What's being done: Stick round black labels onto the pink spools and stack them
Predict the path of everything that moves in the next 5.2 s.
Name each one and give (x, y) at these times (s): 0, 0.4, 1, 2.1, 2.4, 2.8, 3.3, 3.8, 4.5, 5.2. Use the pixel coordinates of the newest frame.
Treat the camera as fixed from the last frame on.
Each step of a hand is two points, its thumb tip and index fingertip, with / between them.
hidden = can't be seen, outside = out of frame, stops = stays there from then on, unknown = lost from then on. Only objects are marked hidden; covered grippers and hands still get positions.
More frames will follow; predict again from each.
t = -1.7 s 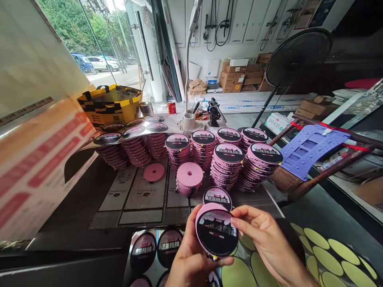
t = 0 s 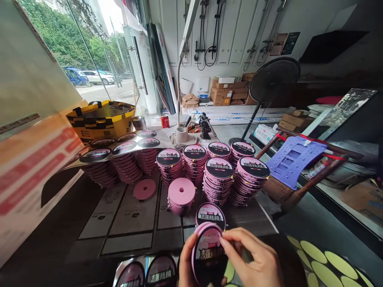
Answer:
pink spool: (208, 254) (211, 246) (212, 221) stops
pink spool: (181, 191) (181, 191) (181, 191) (181, 191) (181, 191) (185, 194) (211, 265) stops
round black label: (211, 256) (212, 246) (212, 219) stops
round black label: (197, 271) (197, 271) (197, 271) (225, 272) (222, 272) (218, 271) (209, 268) (211, 270) stops
label backing sheet: (180, 275) (180, 275) outside outside (206, 276) outside stops
right hand: (224, 238)/(222, 240) (224, 232)/(222, 225) (234, 235)/(232, 234) (233, 267)/(228, 263) unknown

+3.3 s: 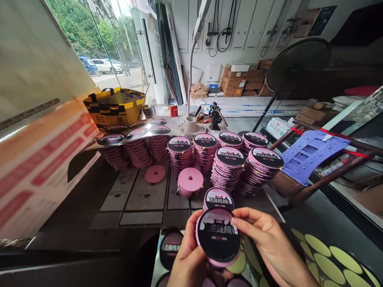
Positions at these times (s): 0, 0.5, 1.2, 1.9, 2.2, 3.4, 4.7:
pink spool: (217, 237) (217, 239) (217, 238) (217, 239) (217, 239) (212, 238) (221, 199)
round black label: (219, 234) (219, 238) (218, 239) (219, 241) (219, 242) (212, 238) (222, 198)
left hand: (210, 241)/(204, 212) (214, 275)/(203, 216) (222, 268)/(202, 215) (219, 262)/(203, 215) (219, 264)/(203, 216) (209, 231)/(198, 215) (249, 284)/(252, 274)
right hand: (230, 217)/(228, 214) (229, 224)/(230, 223) (229, 226)/(229, 225) (230, 228)/(229, 227) (231, 229)/(231, 228) (223, 228)/(220, 216) (252, 280)/(245, 276)

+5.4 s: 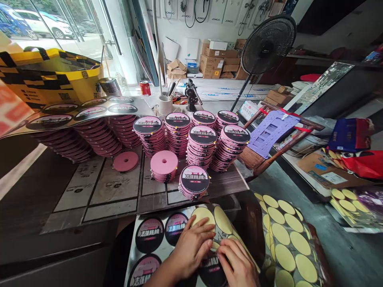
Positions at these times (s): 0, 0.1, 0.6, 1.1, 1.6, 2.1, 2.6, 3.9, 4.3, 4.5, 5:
pink spool: (163, 163) (163, 163) (162, 165) (166, 180) (185, 221) (184, 221) (185, 221) (189, 215) (193, 180) stops
round black label: (213, 268) (212, 270) (205, 258) (197, 244) (186, 225) (186, 227) (186, 226) (189, 217) (193, 178) stops
label backing sheet: (193, 250) (192, 249) (180, 258) (180, 258) (180, 258) (180, 258) (180, 258) (180, 258) (180, 258) (185, 234) (197, 233)
left hand: (213, 244)/(220, 237) (211, 240)/(220, 236) (161, 175)/(147, 163) (157, 184)/(149, 170) (177, 243)/(170, 203) (185, 258)/(171, 201) (181, 245)/(170, 203) (172, 224)/(168, 202) unknown

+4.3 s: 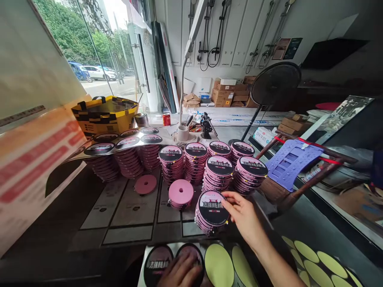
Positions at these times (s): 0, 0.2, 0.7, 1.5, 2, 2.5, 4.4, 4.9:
round black label: (189, 262) (189, 262) (189, 262) (215, 257) (212, 260) (212, 262) hidden hidden
label backing sheet: (203, 269) (208, 272) (221, 274) (221, 269) (219, 267) (220, 270) (197, 278) (197, 278)
right hand: (222, 199)/(222, 195) (237, 231)/(234, 222) (225, 257)/(220, 247) (220, 256)/(216, 249) stops

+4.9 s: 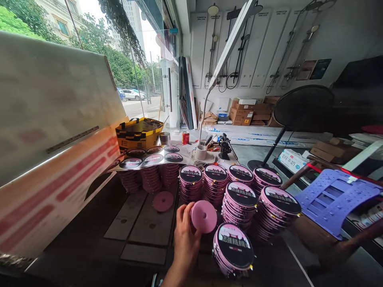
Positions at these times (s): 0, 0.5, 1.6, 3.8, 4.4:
pink spool: (203, 217) (210, 258) outside (244, 241) (242, 241)
round black label: hidden hidden outside (246, 240) (242, 239)
left hand: (197, 226)/(193, 202) (200, 263)/(192, 234) outside/(210, 258) outside outside

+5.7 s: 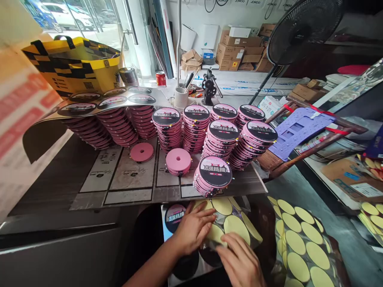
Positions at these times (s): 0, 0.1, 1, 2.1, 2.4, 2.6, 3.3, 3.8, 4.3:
pink spool: (178, 159) (178, 159) (178, 194) (198, 230) (198, 229) (198, 229) (198, 230) (196, 227) (199, 229)
round black label: (211, 252) hidden hidden (201, 232) (201, 232) (200, 231) (200, 232) (199, 228) (200, 228)
label backing sheet: (211, 235) (210, 233) (210, 246) stops
left hand: (211, 227)/(221, 220) (208, 232)/(219, 224) (174, 193)/(167, 181) (201, 271)/(190, 204) (201, 255)/(189, 204) (201, 252)/(188, 204) (202, 255)/(188, 204) (200, 249)/(188, 208) (191, 231)/(182, 201)

